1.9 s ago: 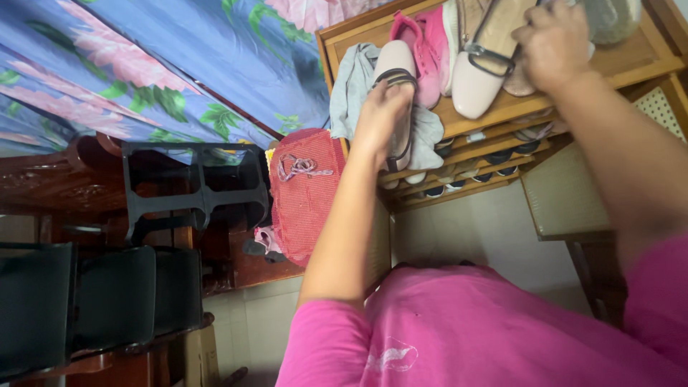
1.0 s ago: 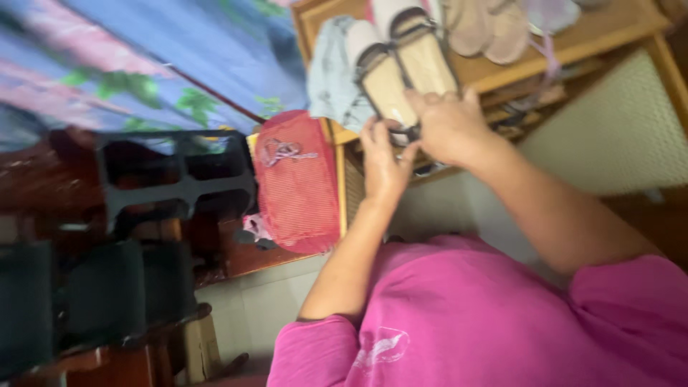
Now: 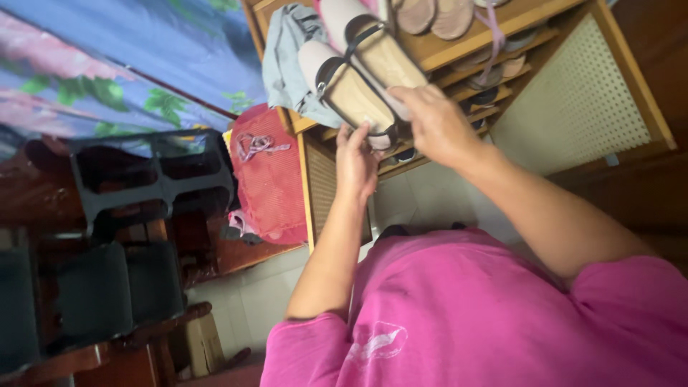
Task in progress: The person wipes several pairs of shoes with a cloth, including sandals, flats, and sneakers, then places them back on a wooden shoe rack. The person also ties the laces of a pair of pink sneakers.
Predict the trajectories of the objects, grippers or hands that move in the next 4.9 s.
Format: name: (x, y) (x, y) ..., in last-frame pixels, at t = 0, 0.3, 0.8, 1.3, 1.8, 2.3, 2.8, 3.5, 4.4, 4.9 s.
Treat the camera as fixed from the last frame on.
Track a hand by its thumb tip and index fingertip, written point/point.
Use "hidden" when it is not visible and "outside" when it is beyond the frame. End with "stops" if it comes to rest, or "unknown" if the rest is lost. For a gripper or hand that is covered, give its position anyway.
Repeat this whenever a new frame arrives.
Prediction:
pale pink flat with black strap: (344, 95) (346, 96) (334, 103) (321, 98) (321, 87) (426, 170) hidden hidden hidden hidden
pale pink flat with black strap: (374, 54) (385, 56) (345, 77) (344, 83) (360, 82) (449, 160) (437, 110) hidden hidden hidden
left hand: (365, 127)/(355, 114) (369, 125)/(351, 119) (365, 130)/(353, 120) (346, 115)/(361, 109) (390, 140)/(362, 114) (460, 214)/(439, 185) (438, 191)/(415, 164) (412, 111)/(404, 100) (408, 93)/(401, 82) (410, 101)/(396, 88)
right hand: (415, 117)/(392, 89) (410, 114)/(388, 89) (376, 122)/(359, 108) (379, 149)/(359, 123) (398, 163)/(404, 144) (475, 209)/(487, 200) (447, 142)/(455, 130) (426, 104)/(442, 70) (456, 82)/(460, 73) (453, 120)/(453, 115)

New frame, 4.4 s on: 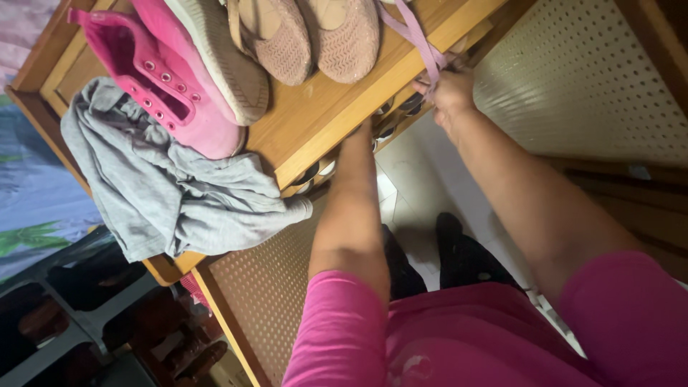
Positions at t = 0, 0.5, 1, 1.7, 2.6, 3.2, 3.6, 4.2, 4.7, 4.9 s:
lilac lace-up sneaker: hidden hidden outside outside (252, 373) (145, 378) (99, 383) outside (131, 235) (125, 159)
light grey cloth: (172, 188) (172, 188) (172, 188) (172, 188) (172, 188) (159, 196) (198, 222) (170, 271) (423, 87) outside
left hand: (369, 84)/(355, 70) (373, 108)/(350, 92) (321, 213)/(300, 180) (219, 310)/(112, 296) (199, 339)/(156, 322) outside/(97, 382) (106, 385)/outside outside (136, 271)/(118, 255) (137, 181)/(106, 177)
right hand: (429, 69)/(431, 53) (437, 123)/(435, 113) (367, 172)/(372, 165) outside (346, 369)/outside (174, 234)/(80, 204) (136, 242)/(96, 221) (197, 346)/(130, 353) outside/(476, 6) outside

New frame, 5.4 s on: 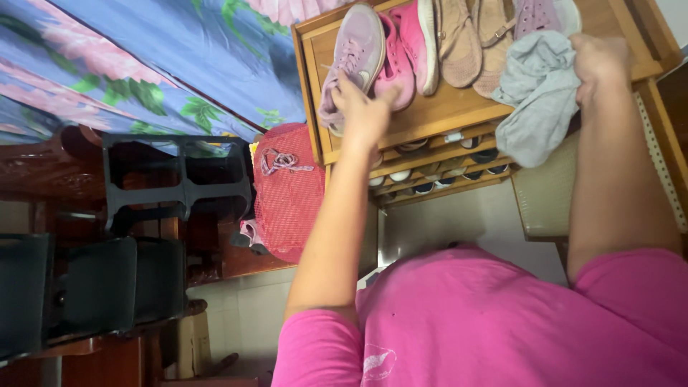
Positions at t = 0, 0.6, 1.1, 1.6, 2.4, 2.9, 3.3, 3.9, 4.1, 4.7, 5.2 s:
lilac lace-up sneaker: (355, 62) (346, 80) stops
lilac lace-up sneaker: (546, 17) (451, 77) (396, 138) (373, 148) (426, 178) (401, 89) (404, 44) (409, 49) (408, 47) (401, 54) (413, 52)
light grey cloth: (537, 95) (513, 157) (497, 162) (456, 146) (419, 120) (531, 106) (543, 46) stops
left hand: (398, 88)/(336, 71) (450, 116)/(411, 81) (396, 162)/(383, 155) (370, 167)/(358, 164) (418, 200)/(422, 178) (378, 128)/(378, 120) (379, 57)/(399, 45) (393, 64)/(386, 56) (396, 54)/(407, 71) (368, 52)/(365, 65) (369, 15)/(379, 12)
right hand: (574, 39)/(574, 47) (531, 115)/(537, 91) (504, 127)/(501, 102) (464, 139)/(453, 118) (439, 157)/(434, 125) (540, 18)/outside (452, 75)/(452, 31) (425, 63)/(426, 61) (423, 44)/(423, 45) (411, 89)/(415, 80) (446, 17)/(433, 20)

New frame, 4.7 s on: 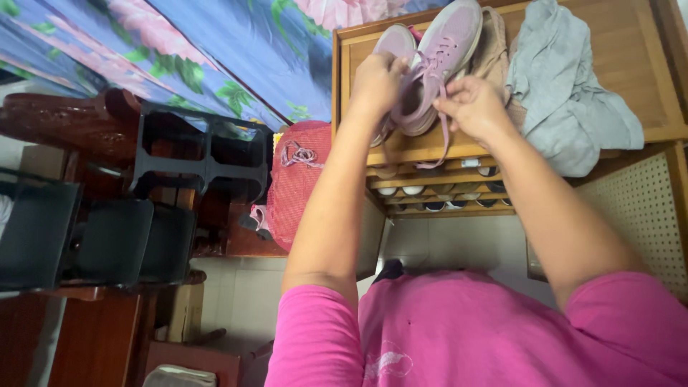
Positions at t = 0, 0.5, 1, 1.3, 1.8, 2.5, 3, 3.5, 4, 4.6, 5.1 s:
lilac lace-up sneaker: (437, 67) (444, 61) (447, 49) (445, 48) (446, 45) (439, 48) (444, 47) (445, 45) (441, 41) (450, 42) (444, 40)
left hand: (405, 58)/(400, 70) (412, 22)/(423, 22) (441, 35)/(453, 23) (446, 33)/(442, 21) (447, 37)/(448, 14) (436, 48)/(437, 35) (432, 38)/(430, 28) (404, 74)/(405, 73) outside (445, 42)/(434, 30) (432, 43)/(435, 38)
right hand: (440, 101)/(445, 93) (486, 36)/(473, 37) (459, 23)/(456, 1) (455, 24)/(455, 2) (477, 9)/outside outside (438, 49)/(434, 31) (444, 34)/(444, 34) (430, 50)/(429, 53) (449, 40)/(445, 39) (451, 38)/(448, 35)

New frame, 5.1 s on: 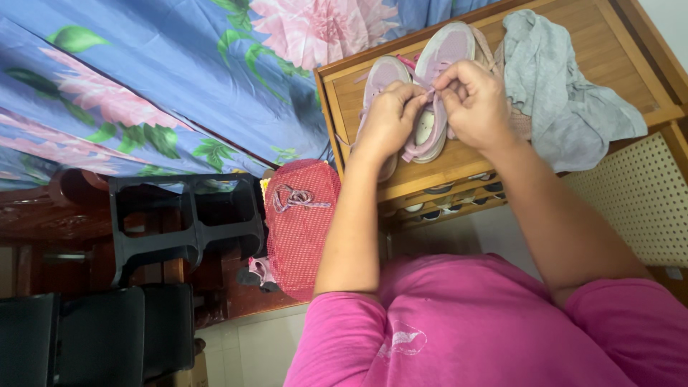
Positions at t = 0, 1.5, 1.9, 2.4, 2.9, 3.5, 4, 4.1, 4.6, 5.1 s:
lilac lace-up sneaker: (381, 88) (381, 88) (381, 88) (381, 88) (381, 88) (381, 88) (381, 88) (381, 88) (381, 88) (391, 150)
lilac lace-up sneaker: (436, 92) (444, 110) (442, 115) (445, 116) (443, 117) (441, 116) (438, 114) (438, 115) (436, 125) (446, 132)
left hand: (425, 97)/(427, 91) (396, 88)/(400, 105) (399, 67)/(411, 72) (433, 96)/(445, 79) (440, 105)/(430, 83) (431, 107)/(433, 119) (430, 96)/(432, 114) (426, 93)/(424, 110) (419, 97)/(410, 103) (401, 184)/(374, 171)
right hand: (443, 90)/(441, 88) (505, 60)/(498, 51) (460, 78)/(451, 54) (443, 97)/(437, 63) (439, 107)/(443, 84) (445, 107)/(450, 93) (447, 117)/(441, 108) (459, 125)/(452, 118) (460, 168)/(454, 162) (426, 213)/(437, 174)

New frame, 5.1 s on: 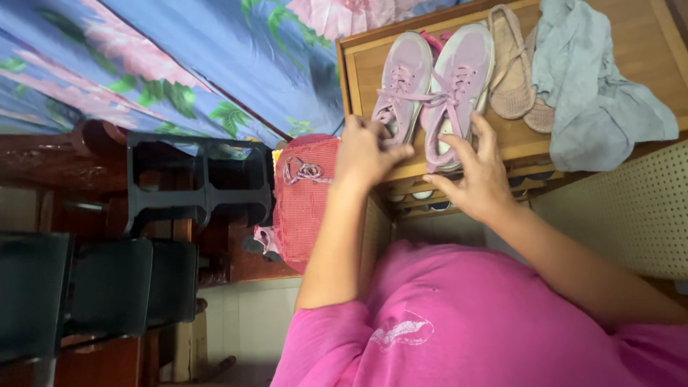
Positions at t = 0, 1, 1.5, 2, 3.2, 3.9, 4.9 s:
lilac lace-up sneaker: (401, 91) (373, 115) (373, 115) (373, 115) (373, 115) (373, 115) (375, 103)
lilac lace-up sneaker: (458, 97) (346, 145) (337, 168) (322, 181) (318, 184) (422, 128) (446, 88)
light grey cloth: (593, 91) (531, 103) (497, 110) (419, 144) (359, 204) (474, 146) (479, 150)
left hand: (408, 147)/(383, 134) (362, 205)/(342, 205) (355, 224)/(340, 218) (293, 227)/(294, 226) (286, 214)/(298, 198) (431, 196)/(411, 199) (403, 130)/(344, 123)

